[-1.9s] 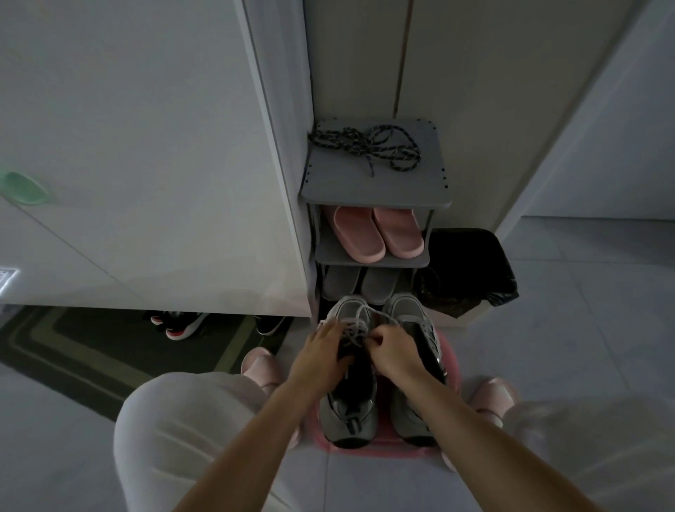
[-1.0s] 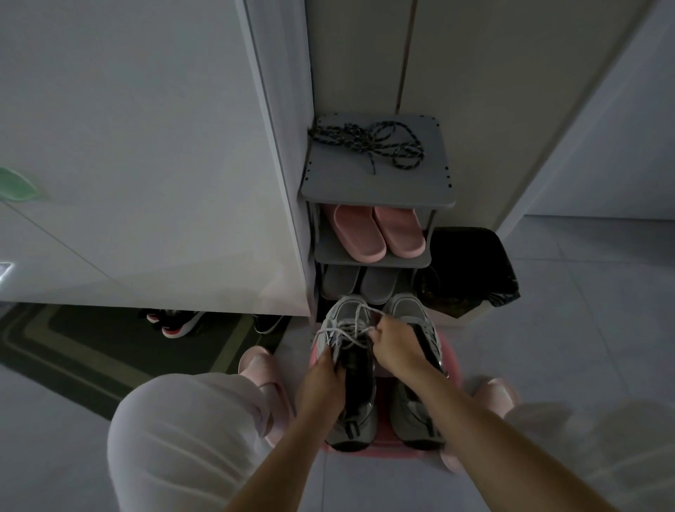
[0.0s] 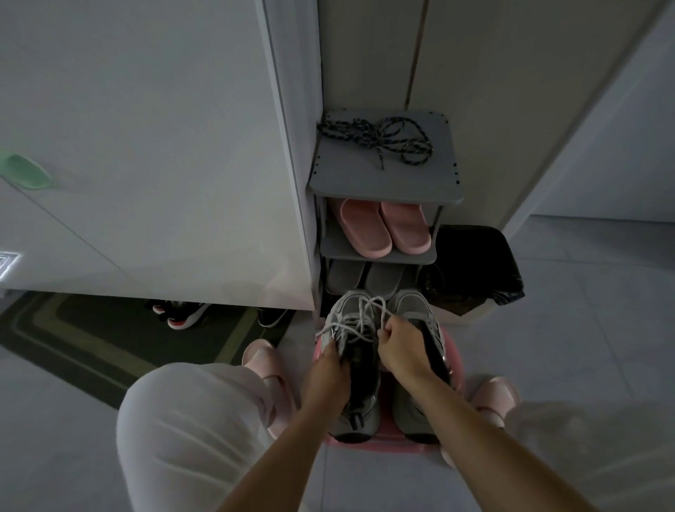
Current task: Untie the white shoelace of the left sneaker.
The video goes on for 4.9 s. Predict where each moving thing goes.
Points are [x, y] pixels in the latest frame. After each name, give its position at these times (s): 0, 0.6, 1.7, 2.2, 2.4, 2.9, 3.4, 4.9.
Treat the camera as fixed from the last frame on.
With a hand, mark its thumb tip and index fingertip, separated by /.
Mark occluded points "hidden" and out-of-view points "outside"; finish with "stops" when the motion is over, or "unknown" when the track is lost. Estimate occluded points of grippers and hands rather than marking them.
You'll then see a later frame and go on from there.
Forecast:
white shoelace: [360, 319] [363, 310] [366, 312] [366, 317] [372, 313] [376, 300] [361, 318] [353, 315]
left hand: [342, 353]/[340, 334] [341, 358]/[338, 337] [338, 355]/[336, 342] [347, 352]/[345, 337] [347, 353]/[344, 336] [347, 352]/[344, 341] [345, 332]/[342, 344] [330, 291]/[322, 296]
right hand: [384, 326]/[385, 334] [385, 316]/[390, 326] [395, 301]/[398, 314] [392, 318]/[394, 331] [402, 301]/[399, 316] [420, 286]/[420, 297] [381, 330]/[377, 336] [370, 364]/[372, 354]

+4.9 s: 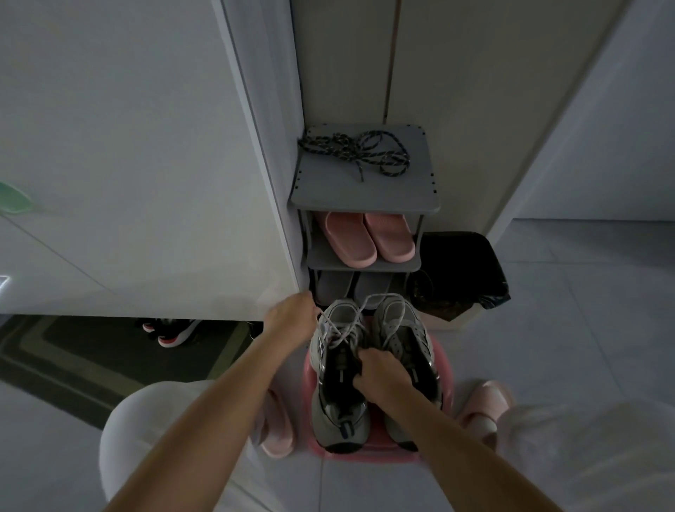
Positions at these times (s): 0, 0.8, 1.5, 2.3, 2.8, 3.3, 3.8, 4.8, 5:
white shoelace: [340, 325] [336, 325] [337, 324] [336, 324] [348, 323] [346, 326] [348, 326] [356, 321] [355, 322]
left hand: [316, 302]/[308, 307] [331, 340]/[321, 353] [311, 323]/[315, 336] [297, 332]/[294, 339] [338, 343]/[329, 329] [339, 356]/[325, 348] stops
right hand: [358, 374]/[361, 363] [358, 374]/[359, 362] [358, 373]/[357, 360] [354, 373]/[356, 360] [354, 337]/[353, 340] [354, 324]/[362, 335] [358, 327]/[366, 334] [368, 304]/[373, 321] [356, 335]/[362, 343]

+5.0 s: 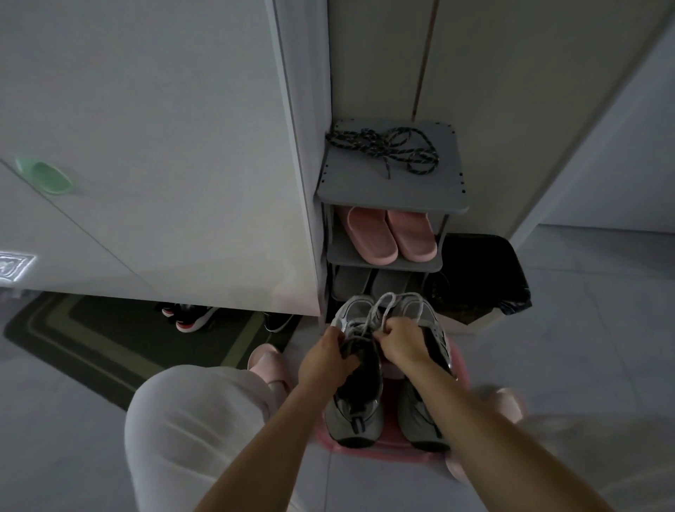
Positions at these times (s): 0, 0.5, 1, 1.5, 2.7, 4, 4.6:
white shoelace: [373, 319] [373, 317] [378, 317] [379, 317] [371, 319] [355, 317] [353, 317]
left hand: [356, 355]/[341, 340] [356, 355]/[342, 339] [357, 355]/[343, 339] [356, 355]/[344, 339] [349, 319]/[344, 328] [318, 282]/[318, 295] [317, 289]/[317, 301]
right hand: [375, 332]/[380, 341] [377, 334]/[385, 345] [381, 333]/[380, 340] [384, 318]/[389, 329] [367, 364]/[385, 376] [373, 375]/[375, 360] [372, 374]/[375, 360]

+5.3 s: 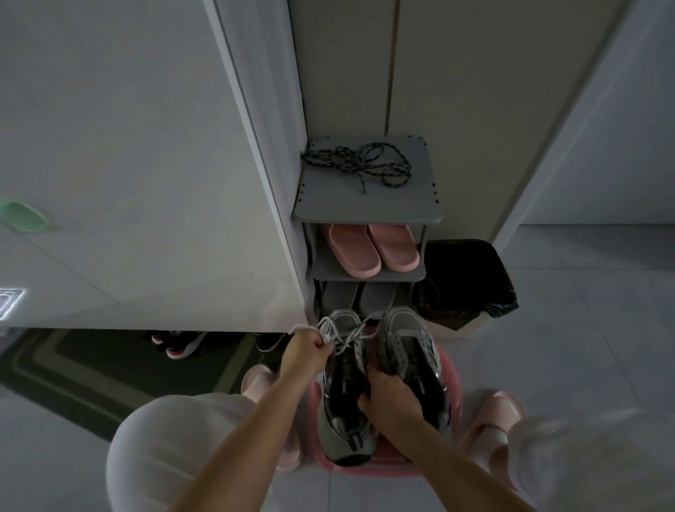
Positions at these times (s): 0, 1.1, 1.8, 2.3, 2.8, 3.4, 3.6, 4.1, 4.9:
white shoelace: [342, 337] [349, 337] [345, 340] [347, 337] [348, 334] [350, 335] [350, 333] [350, 333] [357, 326]
left hand: [329, 344]/[318, 358] [344, 342]/[341, 332] [331, 343]/[328, 348] [339, 336]/[325, 339] [332, 333]/[323, 339] [334, 341]/[329, 344] [326, 331]/[319, 339] [317, 330]/[317, 338] [339, 340]/[325, 348]
right hand: [361, 390]/[360, 371] [362, 349]/[362, 368] [353, 332]/[361, 336] [357, 338]/[363, 347] [359, 331]/[366, 335] [359, 337]/[365, 341] [364, 327]/[370, 331] [367, 323]/[374, 328] [361, 336]/[367, 337]

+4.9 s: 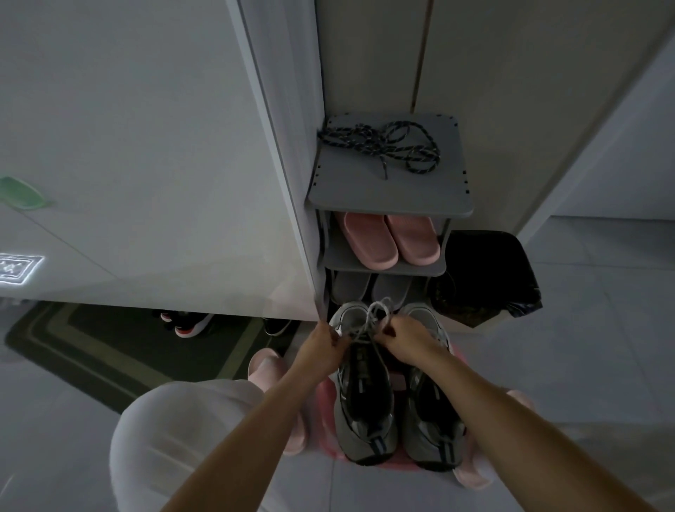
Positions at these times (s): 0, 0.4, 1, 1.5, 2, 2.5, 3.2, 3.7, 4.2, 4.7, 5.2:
white shoelace: [370, 322] [370, 320] [365, 328] [367, 328] [366, 330] [353, 330] [354, 329] [358, 327] [332, 334] [341, 322] [333, 317]
left hand: [350, 336]/[335, 343] [359, 337]/[330, 332] [337, 377]/[322, 334] [340, 377]/[313, 338] [340, 376]/[318, 340] [345, 370]/[338, 350] [335, 373]/[339, 345] [334, 373]/[335, 344] [338, 373]/[338, 361] [340, 370]/[336, 353] [343, 370]/[339, 354]
right hand: [374, 333]/[380, 334] [372, 328]/[380, 331] [371, 331]/[377, 335] [366, 338]/[381, 349] [371, 342]/[381, 353] [360, 338]/[369, 349] [368, 324]/[374, 331] [365, 334]/[368, 341] [332, 321]/[337, 324] [320, 288]/[328, 294] [325, 310]/[329, 312]

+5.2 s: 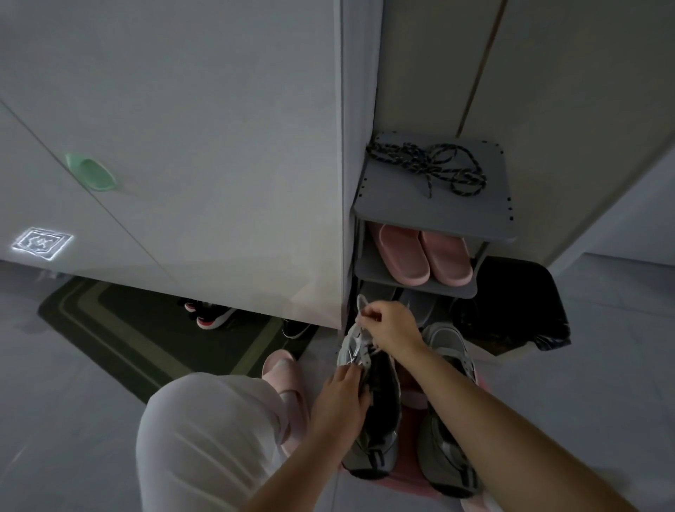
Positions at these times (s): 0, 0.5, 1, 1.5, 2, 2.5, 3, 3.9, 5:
white shoelace: [364, 325] [373, 334] [378, 334] [375, 336] [379, 335] [389, 340] [380, 345] [379, 345] [385, 344]
left hand: [368, 380]/[364, 363] [363, 344]/[361, 347] [365, 341]/[358, 351] [353, 335]/[348, 348] [315, 310]/[327, 315] [370, 373]/[363, 364] [364, 373]/[361, 357] stops
right hand: [357, 318]/[359, 320] [374, 369]/[382, 352] [388, 381]/[391, 349] [390, 382]/[390, 348] [394, 385]/[395, 362] [385, 361]/[399, 393] [389, 342]/[396, 351] [398, 324]/[403, 328] [403, 318]/[406, 325]

